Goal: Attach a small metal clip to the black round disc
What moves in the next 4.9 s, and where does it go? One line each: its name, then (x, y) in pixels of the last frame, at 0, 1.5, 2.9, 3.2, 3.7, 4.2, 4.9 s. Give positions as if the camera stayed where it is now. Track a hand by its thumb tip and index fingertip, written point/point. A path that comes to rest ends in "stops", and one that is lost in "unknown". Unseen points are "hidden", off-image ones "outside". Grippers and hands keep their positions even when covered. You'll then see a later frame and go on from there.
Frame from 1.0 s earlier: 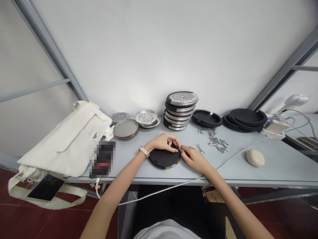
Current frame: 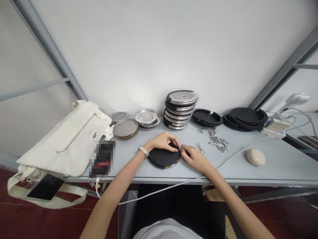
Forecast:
black round disc: (164, 155) (163, 149) (162, 143) stops
small metal clip: (179, 149) (176, 141) (175, 137) stops
left hand: (178, 152)/(180, 148) (175, 145)/(176, 139) (173, 140)/(175, 135) (174, 141)/(173, 136) (174, 141)/(174, 137) (175, 142)/(179, 133) (175, 141)/(179, 133)
right hand: (181, 150)/(184, 156) (178, 143)/(181, 149) (177, 139)/(183, 143) stops

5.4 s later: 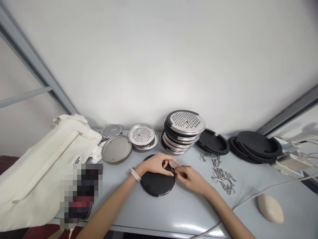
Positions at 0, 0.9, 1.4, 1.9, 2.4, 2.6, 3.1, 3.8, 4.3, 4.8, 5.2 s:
right hand: (177, 174)/(184, 181) (176, 171)/(182, 179) (177, 174)/(182, 179) (178, 175)/(184, 178) (176, 173)/(183, 178) (176, 173)/(183, 179) (177, 174)/(183, 178) (175, 173)/(182, 179) (178, 171)/(183, 180) (175, 173)/(178, 177) (177, 176)/(181, 181)

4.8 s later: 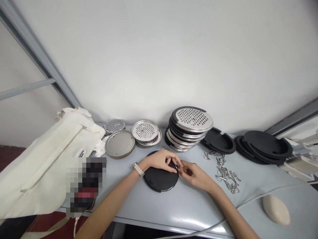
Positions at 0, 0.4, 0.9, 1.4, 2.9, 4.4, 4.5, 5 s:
black round disc: (161, 173) (161, 174) (161, 175) (160, 174) (156, 170) stops
small metal clip: (178, 167) (178, 167) (178, 168) (177, 168) (171, 161) stops
left hand: (177, 173)/(180, 166) (176, 174)/(180, 166) (176, 173)/(180, 166) (176, 173)/(180, 166) (170, 166)/(170, 160) stops
right hand: (179, 170)/(181, 174) (180, 173)/(184, 177) (181, 171)/(186, 177) (179, 169)/(185, 177) (173, 162)/(177, 168) (173, 163)/(177, 170) (173, 163)/(178, 170) (175, 165)/(180, 169)

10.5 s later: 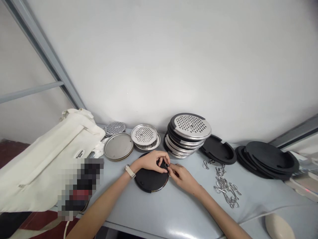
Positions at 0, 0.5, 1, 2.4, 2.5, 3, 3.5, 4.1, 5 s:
right hand: (168, 168)/(172, 176) (169, 170)/(174, 178) (169, 173)/(175, 179) (171, 173)/(177, 178) (170, 172)/(176, 178) (169, 171)/(176, 177) (170, 173)/(176, 178) (174, 175)/(178, 178) (170, 170)/(173, 177)

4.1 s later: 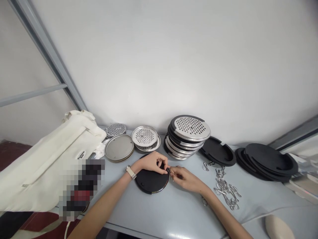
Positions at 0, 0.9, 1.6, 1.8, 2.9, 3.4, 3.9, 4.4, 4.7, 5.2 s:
right hand: (174, 177)/(178, 179) (170, 171)/(174, 178) (170, 172)/(176, 180) (171, 173)/(177, 179) (173, 176)/(178, 178) (170, 171)/(174, 179) (169, 172)/(173, 179) (170, 172)/(176, 178) (172, 176)/(178, 179) (169, 170)/(173, 178)

